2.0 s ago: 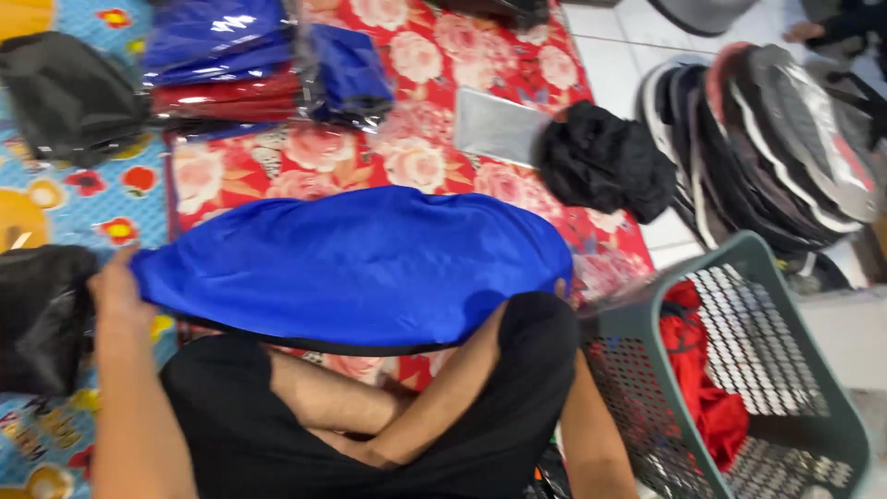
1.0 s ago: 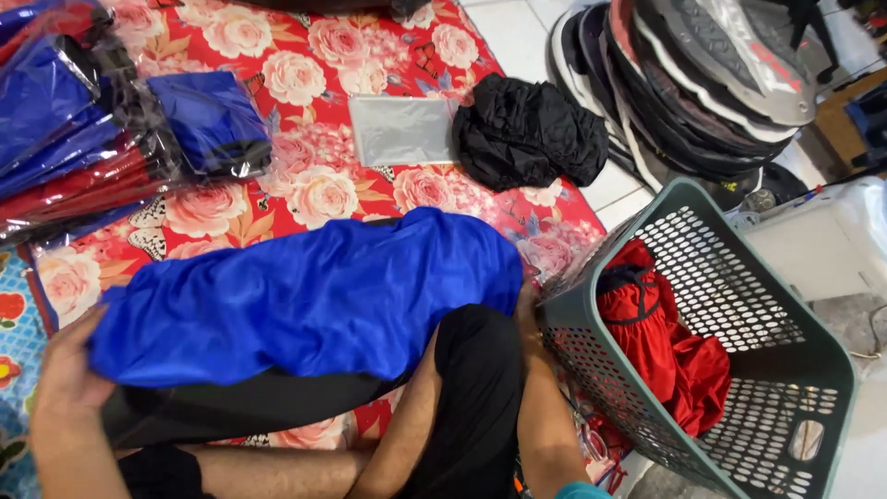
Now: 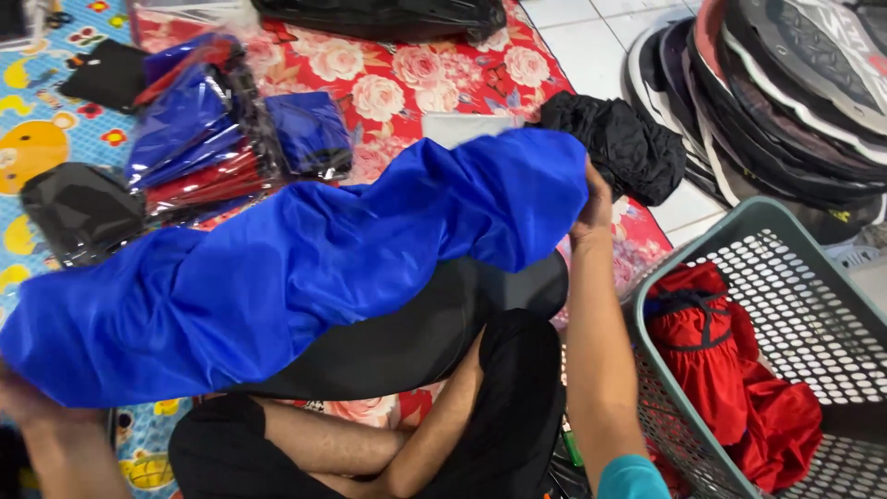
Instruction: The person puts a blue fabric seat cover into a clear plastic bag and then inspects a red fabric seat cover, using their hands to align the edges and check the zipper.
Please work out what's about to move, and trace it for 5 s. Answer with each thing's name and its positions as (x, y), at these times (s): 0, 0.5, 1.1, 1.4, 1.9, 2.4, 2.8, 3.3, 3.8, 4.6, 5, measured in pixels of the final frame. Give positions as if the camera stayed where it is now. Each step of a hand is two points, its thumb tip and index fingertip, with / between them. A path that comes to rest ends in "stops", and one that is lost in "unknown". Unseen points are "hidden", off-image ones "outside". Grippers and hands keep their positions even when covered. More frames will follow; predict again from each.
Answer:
blue fabric seat cover: (305, 266) (312, 331) (295, 309) (306, 283) (314, 245) (344, 267) (343, 279) (354, 269) (360, 269) stops
left hand: (94, 330)/(112, 329) (39, 375)/(14, 394) (33, 376)/(27, 359) (12, 362)/(24, 337) (12, 316)/(9, 310) (162, 367)/(158, 360) (162, 374)/(141, 352) (195, 376)/(185, 379) (378, 307)/(369, 318) (380, 305)/(376, 317) (382, 308)/(375, 313)
right hand: (576, 158)/(550, 163) (535, 219)/(577, 212) (550, 208)/(541, 198) (567, 187)/(570, 177) (623, 164)/(609, 159) (543, 254)/(547, 246) (556, 254)/(551, 253) (533, 270)/(536, 266) (436, 295)/(424, 280) (413, 299)/(410, 303) (412, 305)/(412, 307)

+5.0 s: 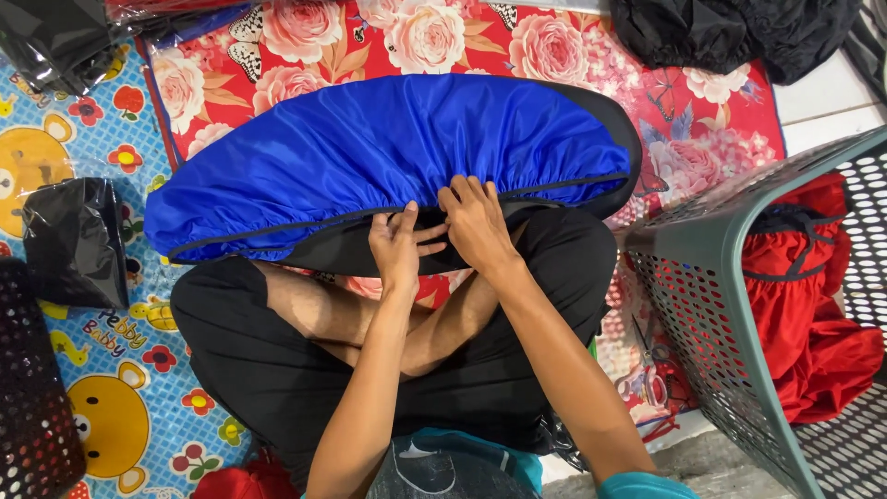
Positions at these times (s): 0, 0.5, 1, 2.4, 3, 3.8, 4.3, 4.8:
blue fabric seat cover: (391, 152) (391, 154) (382, 153) (366, 164) (353, 178) (355, 172) (349, 179) (342, 179)
left hand: (412, 206)/(404, 208) (417, 212)/(397, 213) (336, 220)/(361, 233) (155, 263)/(193, 271) (189, 248)/(170, 235) (185, 268)/(169, 254) (161, 277)/(133, 263) (143, 229)/(133, 240)
right hand: (449, 206)/(449, 211) (453, 208)/(450, 210) (451, 213)/(445, 211) (452, 211)/(449, 207) (460, 215)/(458, 208) (341, 261)/(326, 246) (330, 246)/(321, 246) (329, 234)/(327, 240)

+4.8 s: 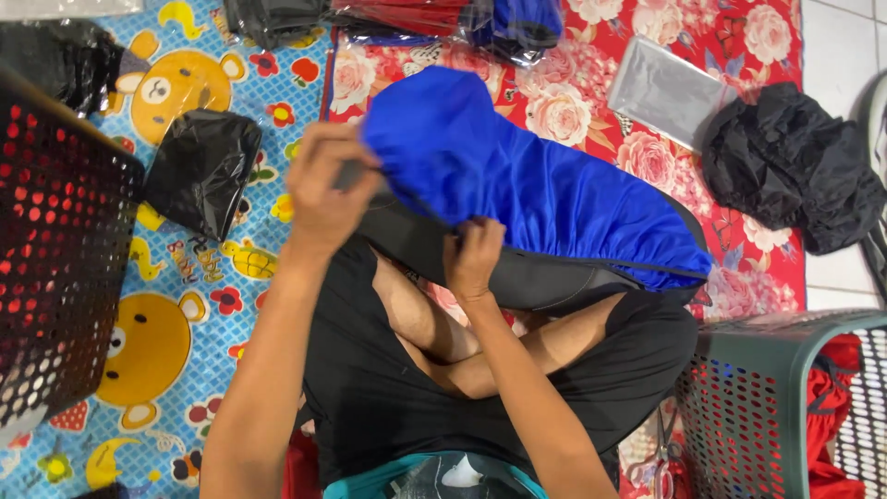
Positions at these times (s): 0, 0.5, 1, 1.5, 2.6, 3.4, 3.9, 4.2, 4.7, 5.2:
blue fabric seat cover: (520, 187) (493, 195) (506, 196) (502, 191) (562, 199) (569, 199) stops
left hand: (363, 159)/(370, 163) (312, 202)/(301, 189) (308, 187)/(304, 184) (329, 192)/(306, 177) (509, 242)/(513, 233) (482, 233)/(494, 230) (466, 225)/(475, 223) (466, 223)/(474, 225) (473, 229)/(476, 224) (466, 228)/(476, 213)
right hand: (455, 228)/(457, 232) (437, 233)/(436, 230) (424, 210)/(430, 199) (433, 160)/(445, 141) (585, 209)/(588, 206) (584, 249)/(601, 242) (586, 245)/(595, 245) (591, 248)/(592, 244) (592, 246)/(590, 244) (552, 228)/(579, 210)

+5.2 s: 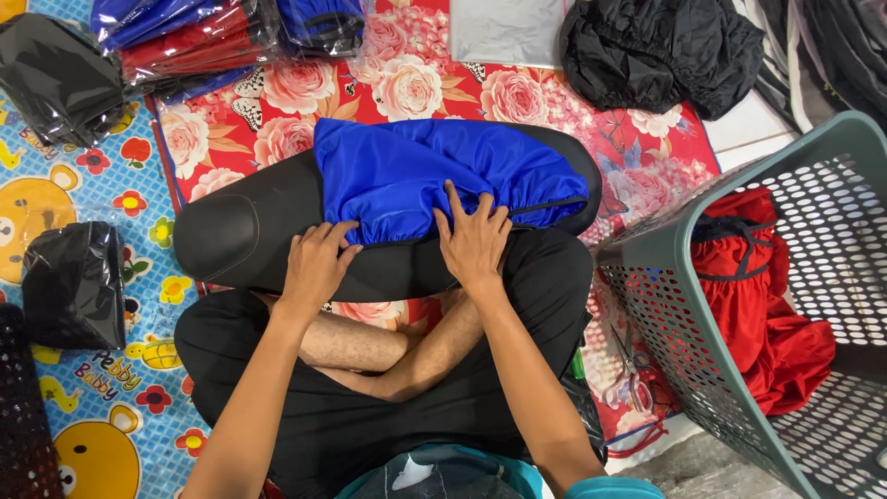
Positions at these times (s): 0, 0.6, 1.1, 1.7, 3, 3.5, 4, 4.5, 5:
blue fabric seat cover: (441, 177) (440, 176) (439, 177) (438, 178) (436, 183) (422, 211) (430, 205) stops
left hand: (356, 248)/(357, 230) (417, 221)/(399, 171) (415, 225)/(397, 169) (412, 222)/(385, 164) (362, 248)/(336, 251) (358, 287)/(336, 286) (410, 285)/(379, 278) (499, 248)/(496, 237) (495, 240)/(488, 242)
right hand: (435, 210)/(451, 181) (432, 228)/(455, 181) (423, 221)/(445, 185) (401, 205)/(406, 167) (568, 200)/(579, 199) (570, 216)/(583, 211) (576, 222)/(592, 212) (580, 208)/(590, 198) (593, 203)/(607, 191)

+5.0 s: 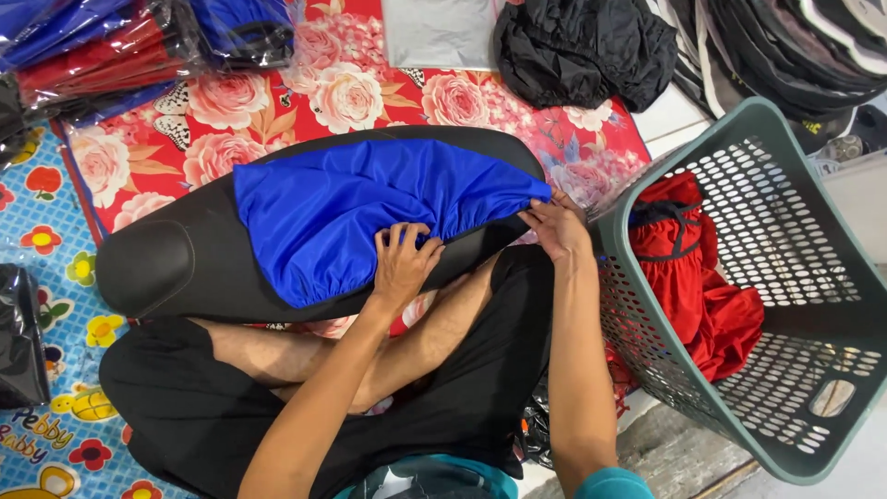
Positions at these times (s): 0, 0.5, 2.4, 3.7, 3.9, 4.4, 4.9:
blue fabric seat cover: (374, 211) (371, 208) (318, 222) (322, 215) stops
left hand: (441, 241)/(434, 245) (436, 232)/(428, 212) (356, 260)/(368, 235) (300, 282)/(295, 282) (295, 285)/(282, 283) (294, 292)/(275, 292) (287, 295)/(269, 290)
right hand: (530, 201)/(543, 188) (516, 213)/(526, 198) (297, 250)/(307, 249) (408, 265)/(405, 247) (408, 265)/(404, 254) (399, 270)/(395, 254) (383, 253)/(399, 252)

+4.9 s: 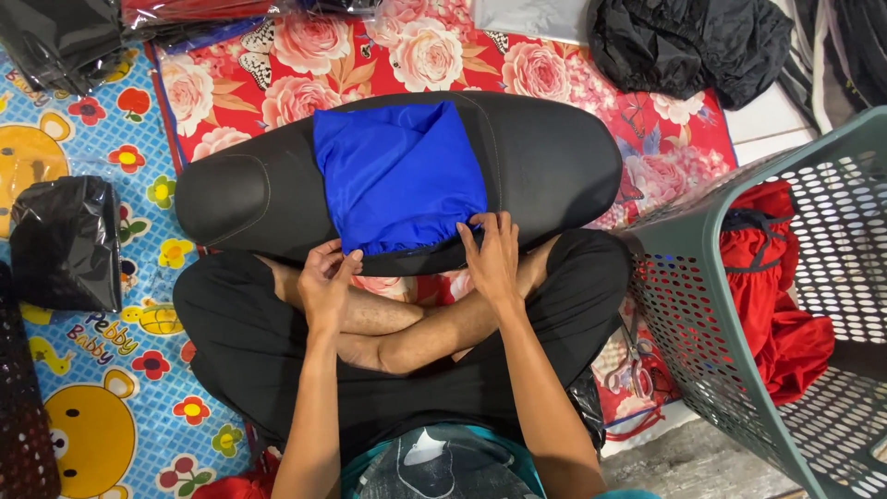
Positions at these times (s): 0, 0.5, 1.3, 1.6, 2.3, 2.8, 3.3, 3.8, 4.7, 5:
blue fabric seat cover: (399, 177) (400, 178) (403, 182) (400, 184) (404, 189) (418, 199) (464, 203) (464, 197) stops
left hand: (359, 253)/(342, 245) (364, 254)/(337, 247) (362, 257)/(344, 248) (365, 250)/(348, 242) (372, 246)/(375, 260) (453, 279)/(435, 263) (390, 179)/(372, 169) (382, 147)/(380, 143) (399, 123)/(393, 142) (403, 126)/(390, 130)
right hand: (458, 226)/(473, 227) (460, 229)/(469, 228) (371, 233)/(368, 188) (370, 233)/(366, 187) (461, 232)/(442, 236) (493, 186)/(502, 198) (518, 158)/(533, 164) (518, 158)/(533, 160) (512, 154)/(529, 156) (512, 153)/(528, 154)

